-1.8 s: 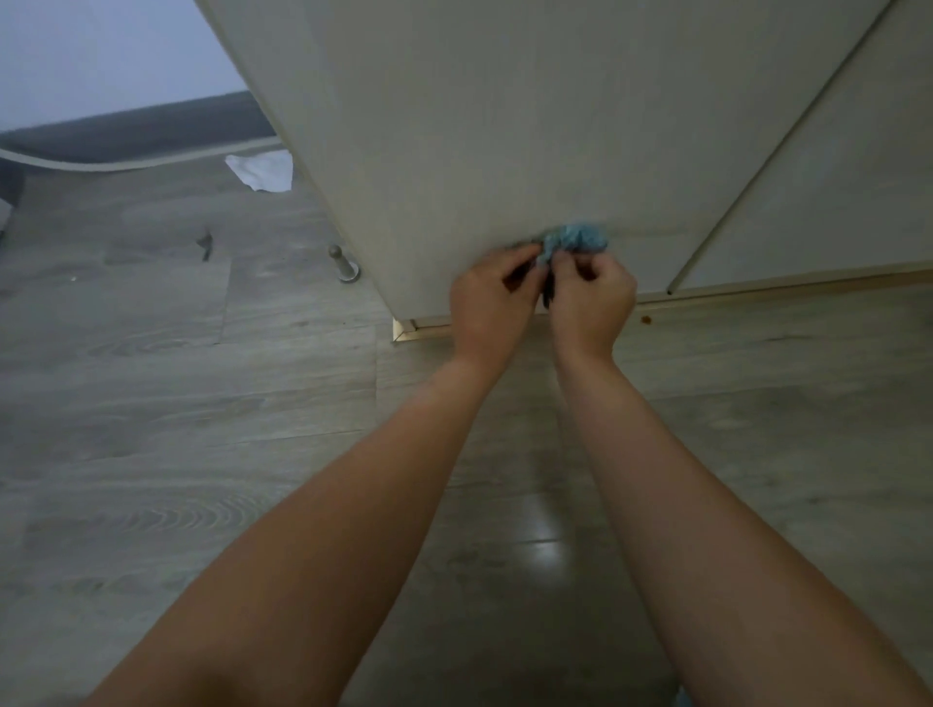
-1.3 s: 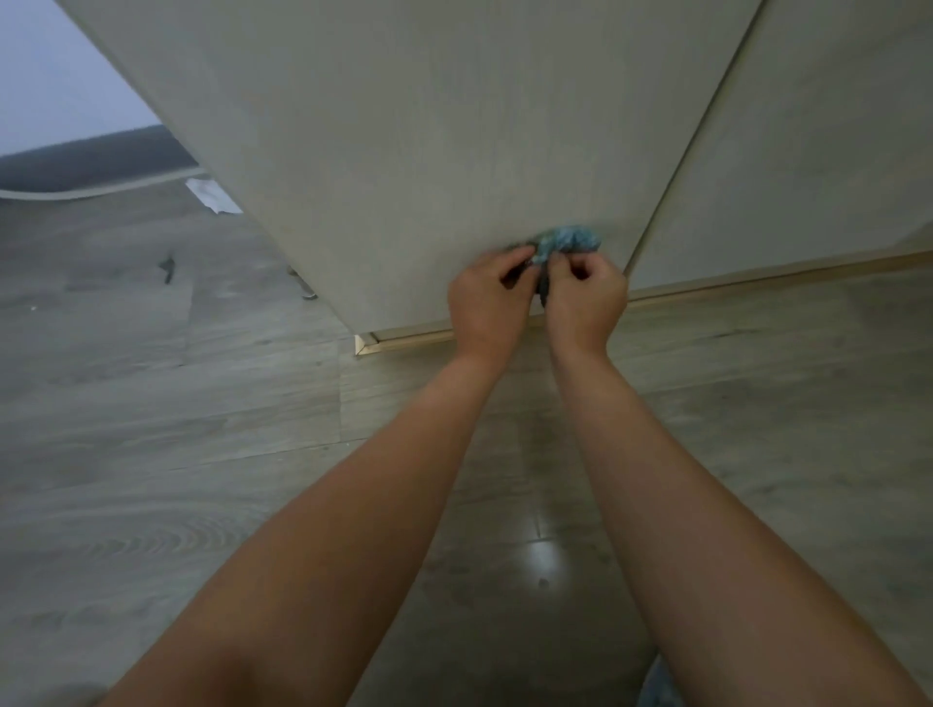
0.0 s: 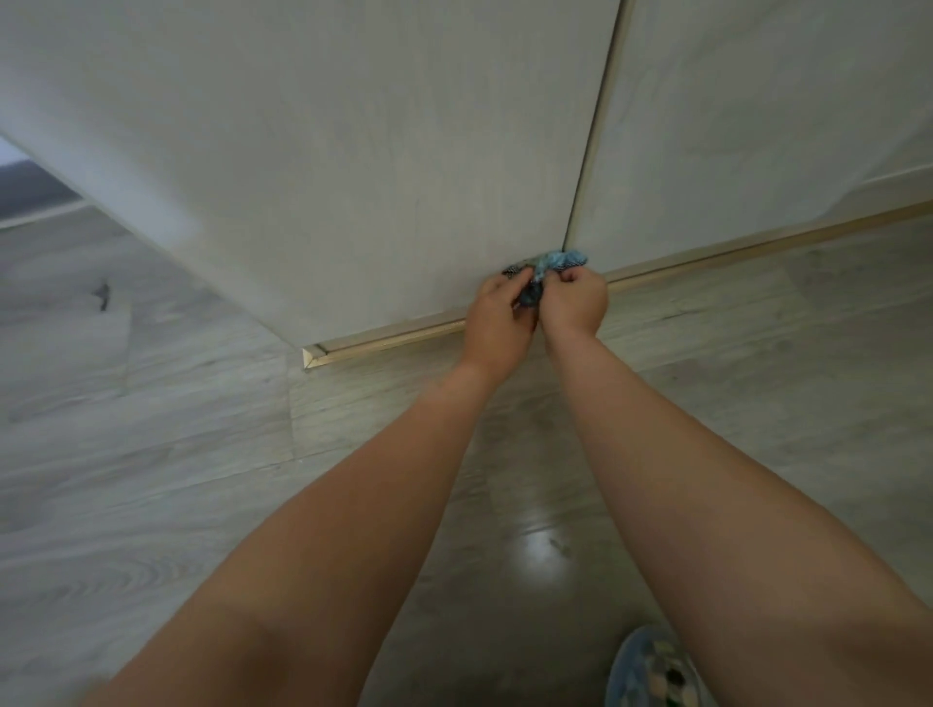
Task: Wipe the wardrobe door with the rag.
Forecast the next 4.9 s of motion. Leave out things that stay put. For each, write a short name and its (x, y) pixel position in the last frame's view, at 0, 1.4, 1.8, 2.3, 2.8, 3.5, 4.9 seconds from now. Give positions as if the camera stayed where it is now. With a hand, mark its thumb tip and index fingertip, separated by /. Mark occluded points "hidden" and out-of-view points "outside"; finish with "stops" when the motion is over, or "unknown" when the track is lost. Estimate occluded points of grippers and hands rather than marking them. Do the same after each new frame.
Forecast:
blue rag: (544, 270) (485, 290) (691, 41) hidden hidden hidden hidden
left hand: (530, 308)/(528, 274) (462, 297)/(461, 293) (573, 127)/(612, 110) unknown
right hand: (550, 274)/(545, 283) (484, 301)/(492, 306) (789, 44)/outside unknown

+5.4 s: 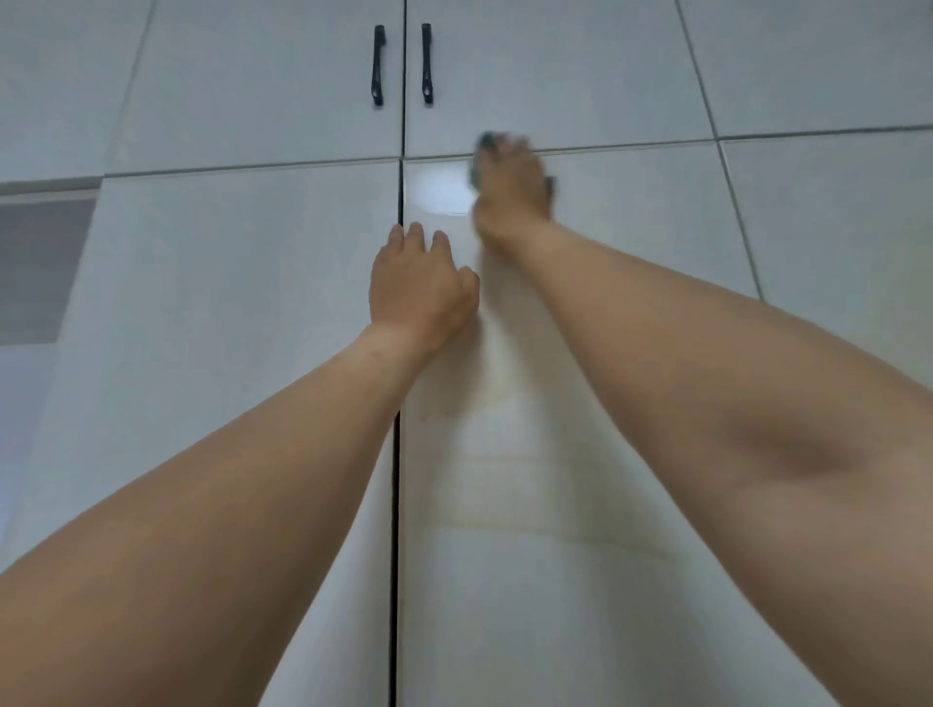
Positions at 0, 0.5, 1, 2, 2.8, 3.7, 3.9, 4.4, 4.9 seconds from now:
blue rag: (496, 163) (743, 162) (420, 229) (643, 237) (423, 264) (411, 457) (536, 320) (773, 358) (540, 286)
left hand: (451, 269)/(429, 253) (478, 271)/(431, 232) (419, 322)/(389, 278) (455, 356)/(406, 300) (411, 395)/(376, 332) (336, 403)/(333, 414) (393, 429)/(351, 361) (487, 426)/(401, 354) (466, 408)/(393, 356)
right hand: (488, 190)/(494, 138) (734, 206)/(755, 157) (450, 249)/(416, 214) (642, 285)/(661, 224) (455, 297)/(431, 243) (476, 480)/(426, 448) (541, 379)/(551, 313) (762, 417)/(804, 360) (565, 314)/(547, 261)

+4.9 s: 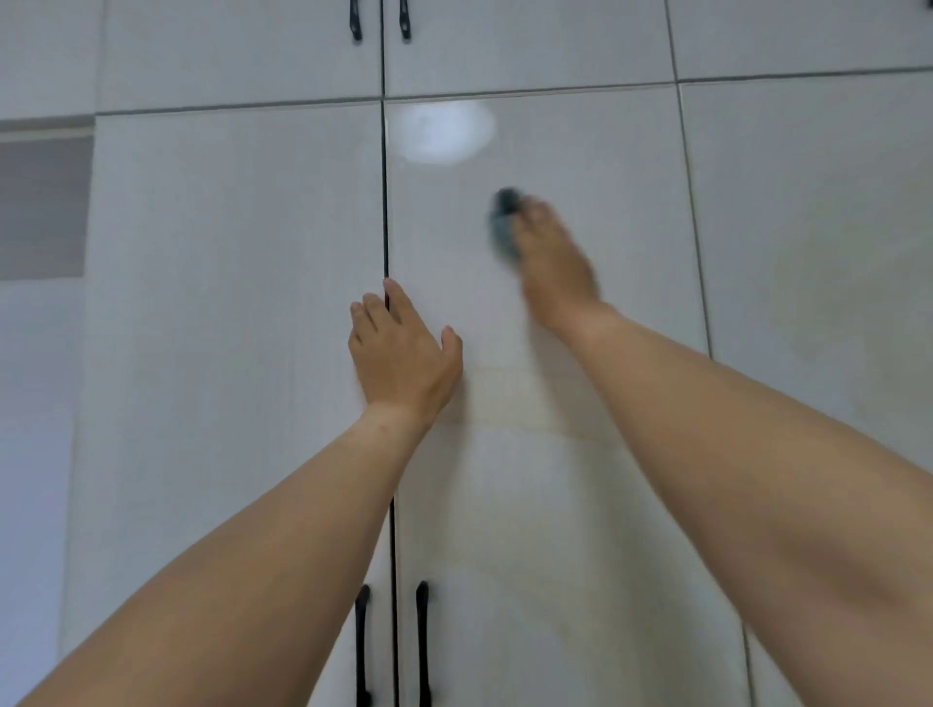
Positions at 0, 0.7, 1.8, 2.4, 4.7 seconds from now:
blue rag: (507, 224) (666, 275) (389, 281) (390, 349) (524, 452)
left hand: (443, 329)/(382, 287) (436, 343)/(395, 288) (362, 410)/(332, 345) (334, 417)/(317, 351) (429, 487)/(381, 422)
right hand: (528, 249)/(514, 201) (680, 310)/(682, 259) (405, 298)/(384, 253) (409, 377)/(392, 349) (504, 473)/(507, 454)

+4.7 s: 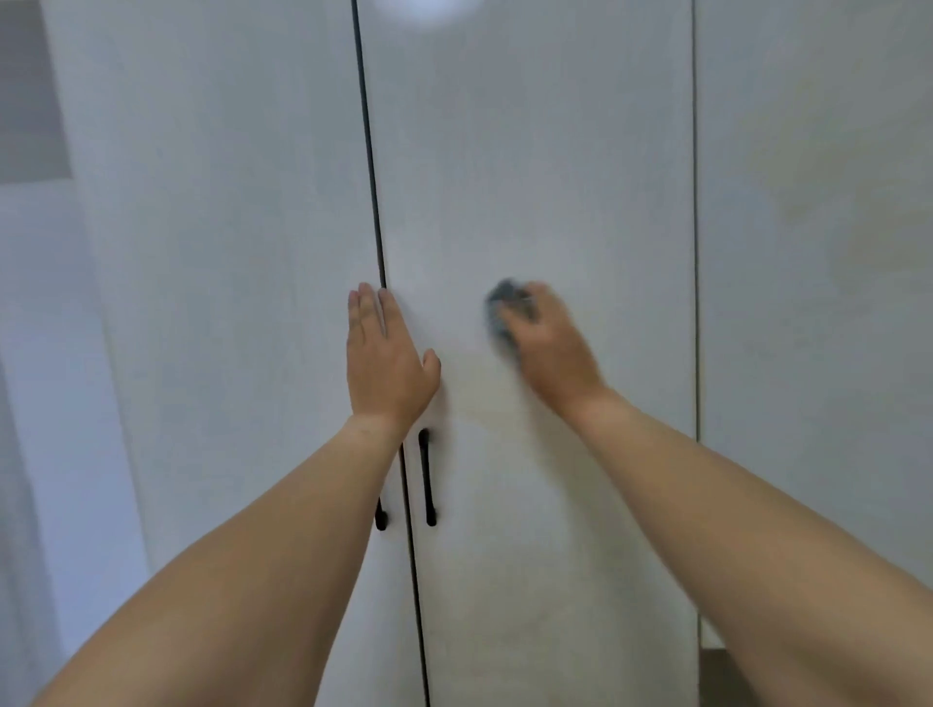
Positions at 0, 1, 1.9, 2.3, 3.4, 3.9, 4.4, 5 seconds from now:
blue rag: (507, 311) (412, 354) (478, 392) (656, 400) (524, 436) (391, 381) (414, 544) (601, 477)
left hand: (424, 350)/(376, 293) (408, 435)/(352, 379) (455, 440)/(388, 386) (517, 459)/(425, 384) (480, 495)/(406, 422) (414, 517)/(345, 446) (366, 528)/(335, 469) (486, 512)/(431, 441)
right hand: (489, 329)/(492, 314) (429, 371)/(420, 361) (483, 405)/(484, 380) (651, 403)/(657, 404) (542, 453)/(531, 439) (407, 404)/(402, 383) (428, 558)/(427, 542) (592, 471)/(604, 469)

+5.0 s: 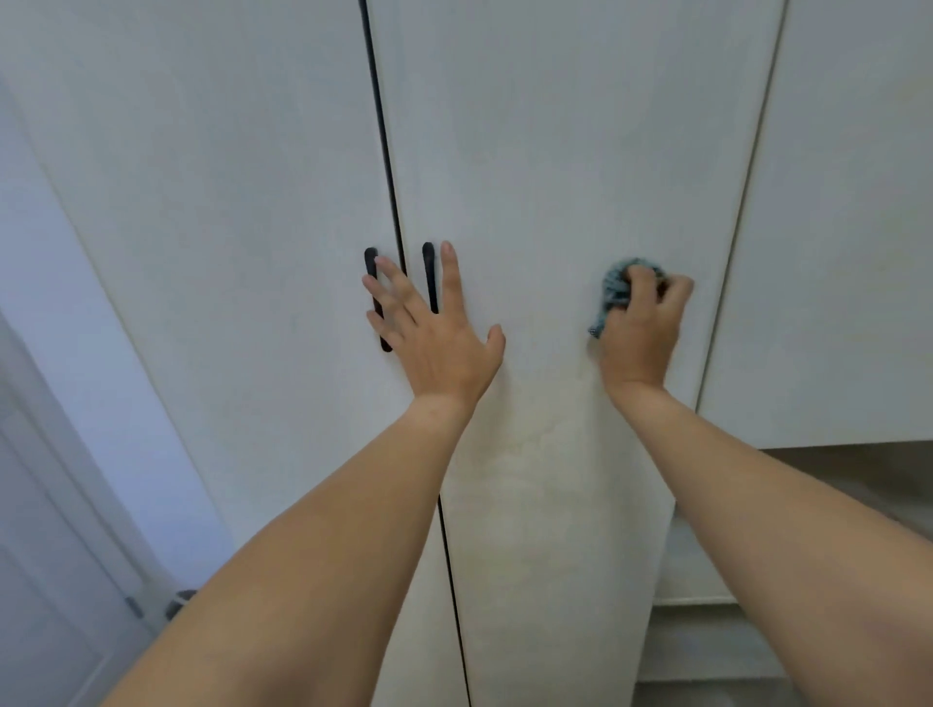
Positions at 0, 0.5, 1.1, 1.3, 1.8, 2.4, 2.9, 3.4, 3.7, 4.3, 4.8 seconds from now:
blue rag: (624, 289) (690, 290) (581, 339) (682, 332) (438, 398) (417, 404) (537, 378) (668, 369) (549, 407) (423, 371) (445, 412)
left hand: (498, 328)/(439, 250) (559, 334)/(477, 259) (547, 343)/(476, 263) (544, 346)/(476, 264) (413, 396)/(358, 329) (396, 401)/(350, 346) (457, 409)/(388, 362) (557, 402)/(474, 352) (536, 406)/(473, 355) (391, 453)/(370, 395) (425, 442)/(393, 401)
right hand: (615, 281)/(627, 280) (687, 305)/(689, 278) (589, 356)/(583, 328) (684, 343)/(687, 317) (437, 415)/(435, 398) (426, 413)/(423, 406) (554, 389)/(551, 378) (659, 387)/(679, 370) (572, 404)/(562, 395) (447, 373)/(439, 364) (454, 433)/(455, 412)

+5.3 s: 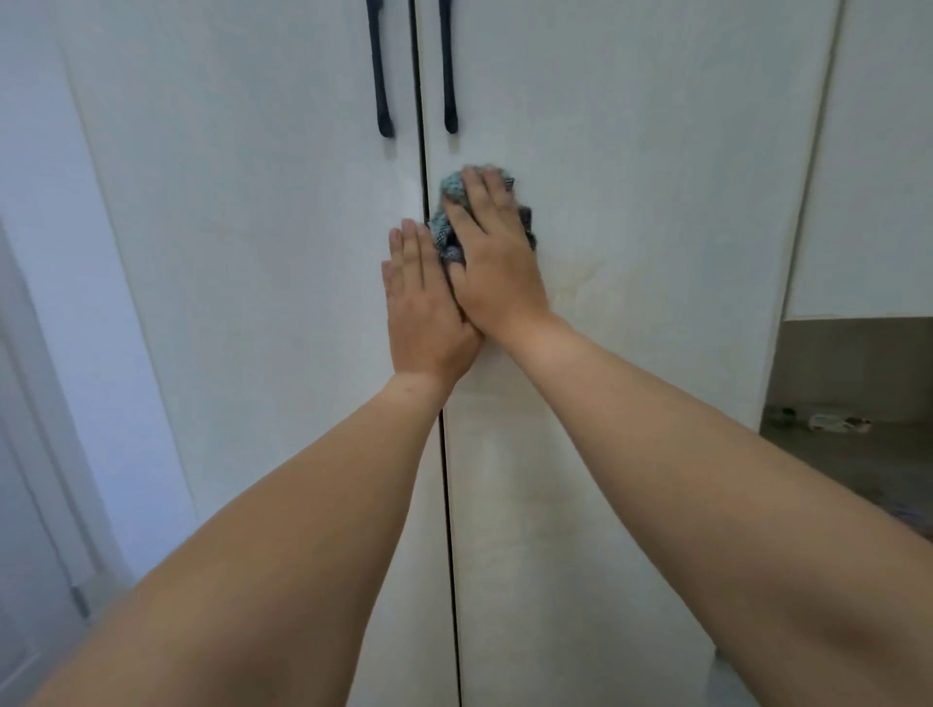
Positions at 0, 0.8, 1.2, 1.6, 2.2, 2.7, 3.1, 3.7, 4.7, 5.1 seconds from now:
blue rag: (469, 213) (625, 224) (605, 234) (451, 303) (636, 273) (690, 282) (725, 241) (662, 266) (438, 394) (471, 378)
left hand: (457, 284)/(413, 229) (523, 290)/(421, 230) (501, 357)/(401, 267) (494, 357)/(395, 270) (514, 382)/(410, 296) (529, 385)/(421, 301) (548, 384)/(436, 305) (547, 387)/(435, 307) (455, 408)/(384, 352) (484, 420)/(389, 358)
right hand: (457, 242)/(454, 198) (624, 261)/(624, 203) (587, 266)/(596, 219) (452, 340)/(430, 302) (633, 314)/(634, 264) (682, 330)/(703, 267) (700, 288)/(748, 218) (671, 294)/(670, 258) (420, 397)/(426, 393) (488, 384)/(481, 377)

